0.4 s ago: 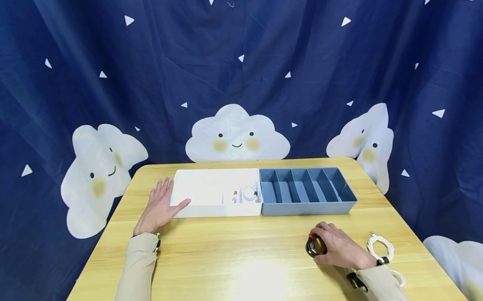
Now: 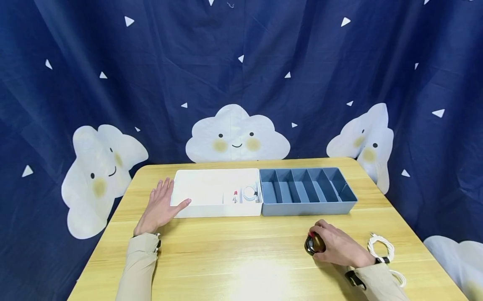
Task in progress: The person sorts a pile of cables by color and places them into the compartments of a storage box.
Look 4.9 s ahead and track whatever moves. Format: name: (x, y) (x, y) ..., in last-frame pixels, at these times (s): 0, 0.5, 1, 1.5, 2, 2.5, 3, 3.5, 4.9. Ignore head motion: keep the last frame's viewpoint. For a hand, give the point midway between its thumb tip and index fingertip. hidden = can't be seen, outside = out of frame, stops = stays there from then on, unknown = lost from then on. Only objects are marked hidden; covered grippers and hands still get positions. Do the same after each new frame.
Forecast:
coiled black cable with red ties: (314, 243) (314, 243) (314, 242) (314, 240) (314, 237) (313, 233) (313, 232) (311, 229) (306, 216)
right hand: (311, 247) (311, 246) (311, 244) (311, 242) (309, 238) (309, 235) (308, 233) (307, 232) (301, 219)

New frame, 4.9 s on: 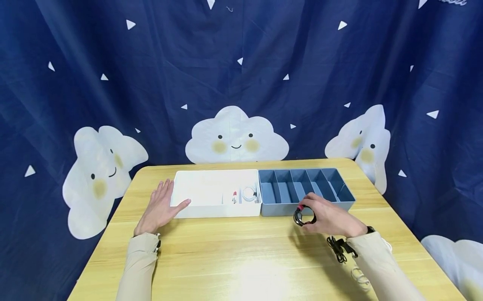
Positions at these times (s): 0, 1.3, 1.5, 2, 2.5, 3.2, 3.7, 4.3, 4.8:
coiled black cable with red ties: (304, 216) (290, 196) (288, 193) (282, 188) (278, 184) (274, 183) stops
right hand: (299, 218) (285, 199) (283, 196) (277, 190) (273, 186) (269, 185) stops

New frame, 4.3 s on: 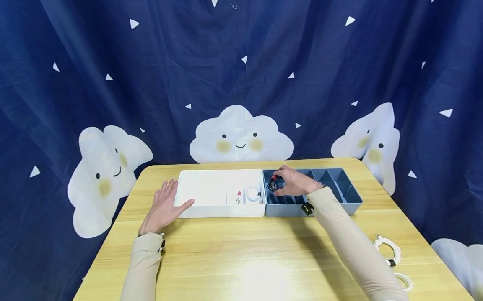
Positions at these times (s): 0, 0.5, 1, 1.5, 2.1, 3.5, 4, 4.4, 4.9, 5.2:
right hand: (272, 185) (272, 186) (272, 186) (271, 185) (271, 183) (293, 185) (307, 196) (313, 203) (321, 217) (324, 224)

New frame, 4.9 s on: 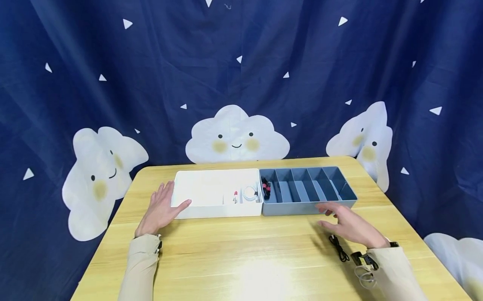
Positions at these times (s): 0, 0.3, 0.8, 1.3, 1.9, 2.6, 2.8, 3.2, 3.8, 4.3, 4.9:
thin black bundled cable: (338, 247) (338, 247) (338, 247) (337, 245) (338, 246) (339, 238) (339, 237) (338, 231) (336, 225) (333, 222) (331, 219)
right hand: (316, 215) (319, 222) (323, 233) (329, 245) (334, 252) (334, 242) (335, 239) (334, 234) (332, 227) (330, 222) (327, 219)

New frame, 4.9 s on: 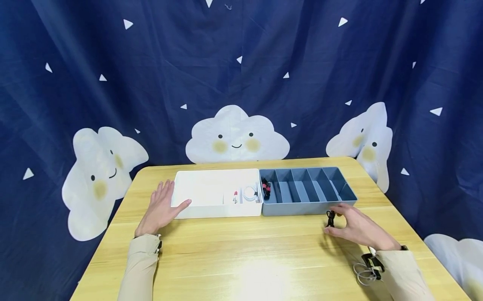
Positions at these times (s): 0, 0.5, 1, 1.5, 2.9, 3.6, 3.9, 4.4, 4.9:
thin black bundled cable: (331, 219) (328, 217) (326, 215) (323, 211) (316, 197) (310, 191) (306, 189) (301, 187) (298, 185)
right hand: (327, 219) (323, 217) (320, 214) (320, 210) (312, 198) (305, 192) (302, 190) (297, 188) (293, 186)

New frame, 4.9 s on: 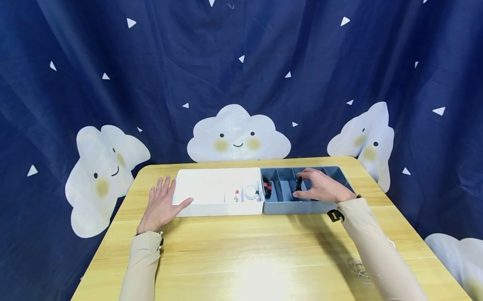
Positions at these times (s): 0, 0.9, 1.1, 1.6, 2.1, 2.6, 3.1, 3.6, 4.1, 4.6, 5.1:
thin black bundled cable: (299, 184) (294, 183) (294, 183) (293, 183) (292, 183) (291, 183) (290, 183) (290, 184) (290, 184) (286, 194) (286, 194)

